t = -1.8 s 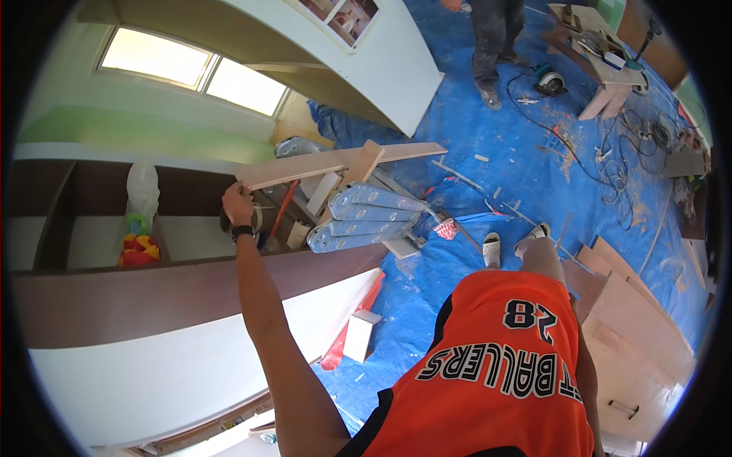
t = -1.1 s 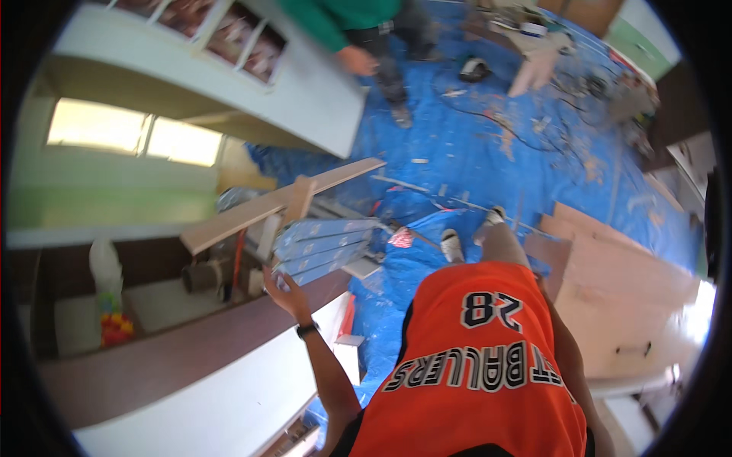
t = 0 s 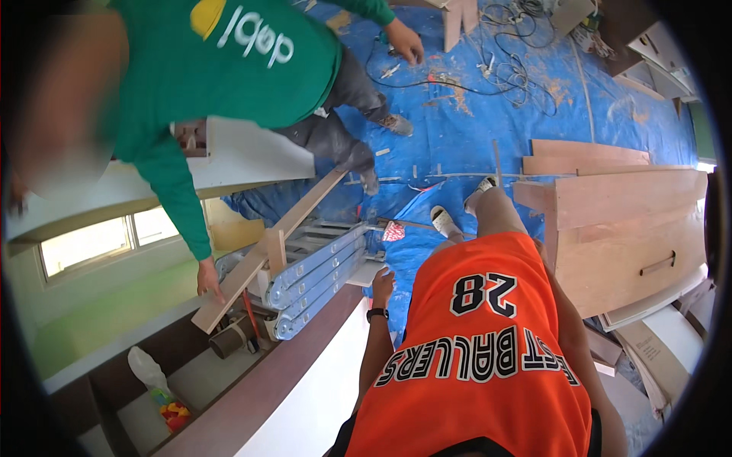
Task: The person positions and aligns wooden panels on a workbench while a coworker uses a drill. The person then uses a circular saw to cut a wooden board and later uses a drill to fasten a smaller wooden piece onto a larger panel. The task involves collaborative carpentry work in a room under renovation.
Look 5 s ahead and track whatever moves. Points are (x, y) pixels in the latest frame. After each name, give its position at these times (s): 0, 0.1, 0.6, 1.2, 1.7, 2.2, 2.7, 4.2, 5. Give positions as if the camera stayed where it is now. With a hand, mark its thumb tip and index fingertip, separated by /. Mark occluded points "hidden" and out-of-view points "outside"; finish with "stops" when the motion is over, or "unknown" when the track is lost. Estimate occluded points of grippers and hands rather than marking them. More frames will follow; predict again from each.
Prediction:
plywood plank: (589, 150) (589, 150) (589, 150) (589, 150) (589, 150) (566, 147) (565, 149) (651, 41) hidden
plywood plank: (560, 166) (560, 166) (560, 166) (560, 166) (560, 166) (561, 165) (563, 161) (690, 136) hidden
left hand: (393, 272)/(388, 267) (403, 262)/(398, 259) (424, 195)/(420, 192) (491, 64)/(487, 65) (537, 112)/(536, 111) (540, 148)/(540, 138) (543, 154)/(537, 144) unknown
right hand: (526, 237)/(526, 240) (535, 234)/(534, 237) (552, 191)/(551, 193) (555, 143)/(554, 154) (534, 145)/(534, 158) (533, 160)/(541, 183) (532, 153)/(537, 174) (692, 159)/(674, 137) unknown

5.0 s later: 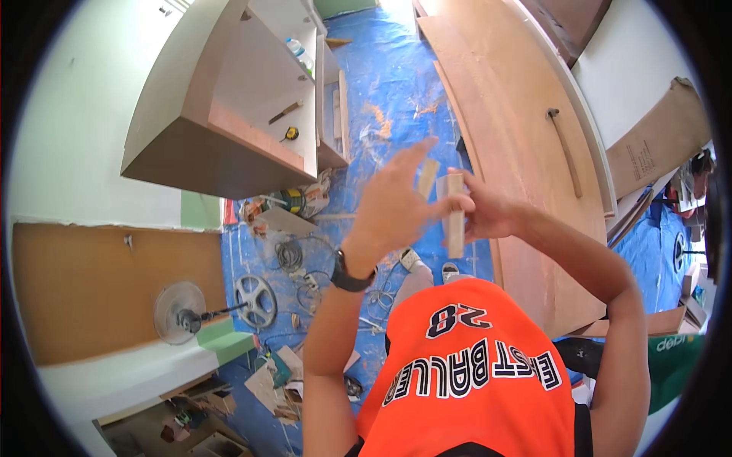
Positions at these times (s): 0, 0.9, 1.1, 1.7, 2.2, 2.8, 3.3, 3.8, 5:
plywood plank: (427, 181) (317, 175) (337, 172) (312, 338) outside outside outside outside outside
plywood plank: (454, 215) (362, 167) (393, 159) (328, 226) outside outside outside outside outside
left hand: (460, 194)/(430, 143) (271, 180)/(291, 135) (307, 182)/(285, 149) (323, 397)/(298, 403) outside outside outside outside outside
right hand: (456, 168)/(432, 195) (358, 199)/(350, 125) (379, 194)/(357, 145) (374, 282)/(375, 277) outside outside outside outside outside

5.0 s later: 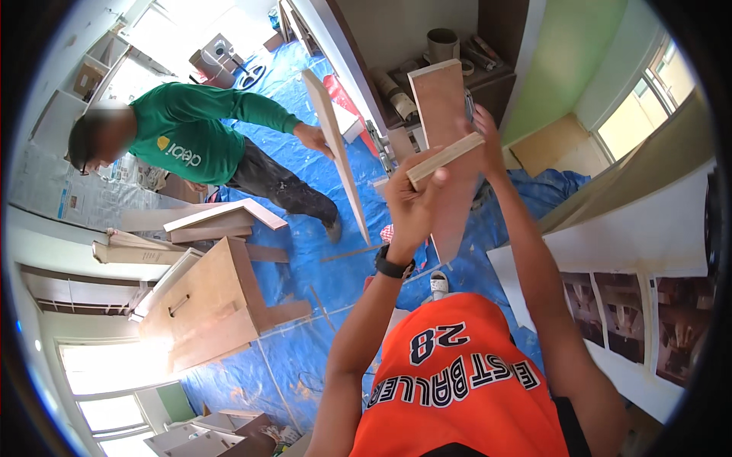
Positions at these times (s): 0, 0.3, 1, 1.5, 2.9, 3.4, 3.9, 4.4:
long plywood plank: (337, 154) (337, 154) (379, 141) (363, 163) (462, 179) (460, 168) (340, 351) (340, 351)
plywood plank: (448, 183) (476, 149) (456, 134) (450, 132) stops
left hand: (444, 170)/(439, 154) (482, 124)/(476, 115) (398, 137)/(367, 90) (395, 173)/(341, 128) (389, 382)/(384, 387) (384, 357)/(384, 361) (384, 362)/(384, 366) (369, 390)/(371, 393)
right hand: (460, 125)/(478, 105) (446, 186)/(501, 146) (433, 135)/(480, 99) (435, 151)/(475, 117) (487, 140)/(485, 142) (478, 130)/(484, 126) (323, 206)/(313, 185) (176, 454)/(165, 454)

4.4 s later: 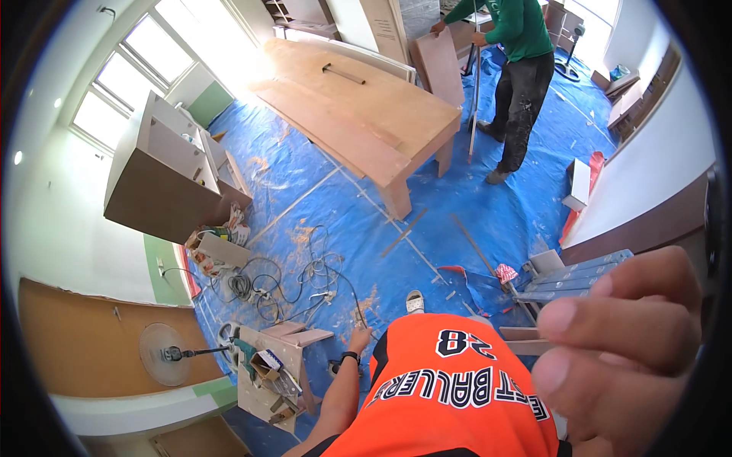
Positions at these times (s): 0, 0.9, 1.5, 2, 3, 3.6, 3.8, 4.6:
teal electric drill: (244, 350) (244, 350) (244, 350) (244, 350) (240, 343) (245, 345) (246, 346) (227, 287)
left hand: (373, 327)/(365, 326) (362, 334)/(356, 332) (360, 326)/(357, 327) (403, 383)/(400, 387) (258, 342)/(247, 352) (264, 361)/(247, 352) (264, 362)/(253, 354) (233, 319)/(233, 297)
right hand: (537, 377)/(541, 369) (400, 318)/(345, 296) (354, 291)/(312, 282) (442, 297)/(435, 283) (416, 332)/(421, 326) (389, 341)/(396, 336) (387, 344)/(393, 338) (291, 308)/(285, 285)

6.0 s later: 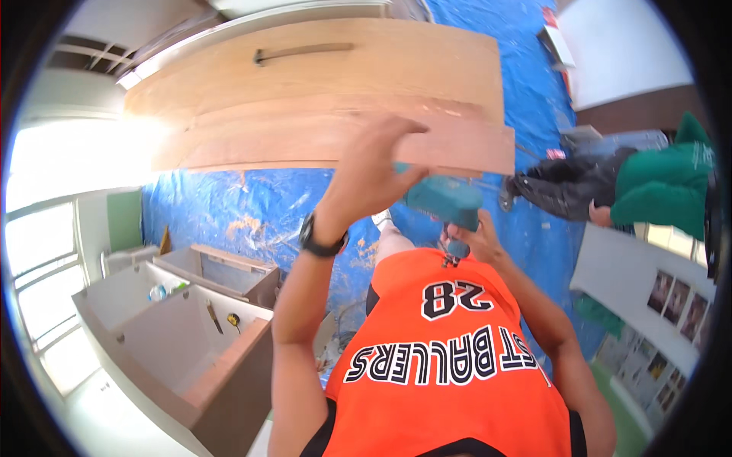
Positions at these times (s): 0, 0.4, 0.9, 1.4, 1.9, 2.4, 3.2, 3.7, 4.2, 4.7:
teal electric drill: (444, 200) (448, 130) (504, 105) (529, 95) (497, 45) (474, 43) (487, 64) (490, 64) (475, 89) (470, 87)
left hand: (429, 169)/(418, 143) (438, 150)/(448, 161) (471, 120)/(474, 131) (470, 131)/(492, 144) (486, 143)/(501, 156) (482, 145)/(497, 159) (481, 151)/(486, 154) (477, 158)/(494, 179) (459, 161)/(476, 179) (451, 162)/(472, 179)
right hand: (449, 234)/(444, 224) (493, 179)/(467, 175) (489, 157)/(487, 149) (512, 169)/(496, 169) (507, 191)/(500, 182) (496, 190)/(491, 183) (488, 179)/(508, 177) (492, 195)/(485, 192) (468, 197)/(465, 196) (463, 194)/(462, 196)

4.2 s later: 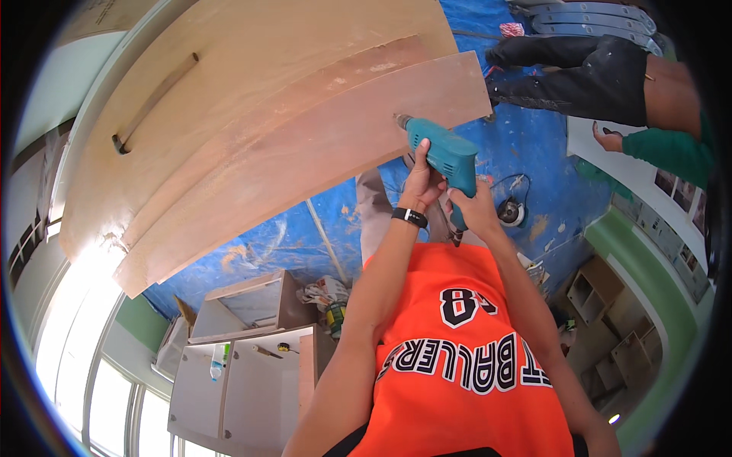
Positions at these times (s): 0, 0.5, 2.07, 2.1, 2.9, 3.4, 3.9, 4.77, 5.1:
teal electric drill: (444, 153) (438, 156) (454, 146) (453, 148) (482, 152) (491, 142) (488, 148) (259, 310) (212, 333)
left hand: (421, 137)/(451, 146) (410, 140)/(445, 145) (425, 132)/(462, 141) (425, 132)/(461, 141) (392, 108)/(403, 113) (385, 113)/(393, 117) (377, 127)/(363, 132) (228, 313)/(239, 290) (195, 340)/(198, 322)
right hand: (451, 191)/(446, 185) (444, 194)/(443, 193) (459, 190)/(456, 182) (459, 190)/(456, 182) (493, 199)/(493, 197) (507, 187)/(499, 175) (504, 193)/(503, 187) (285, 330)/(282, 315) (234, 343)/(232, 334)

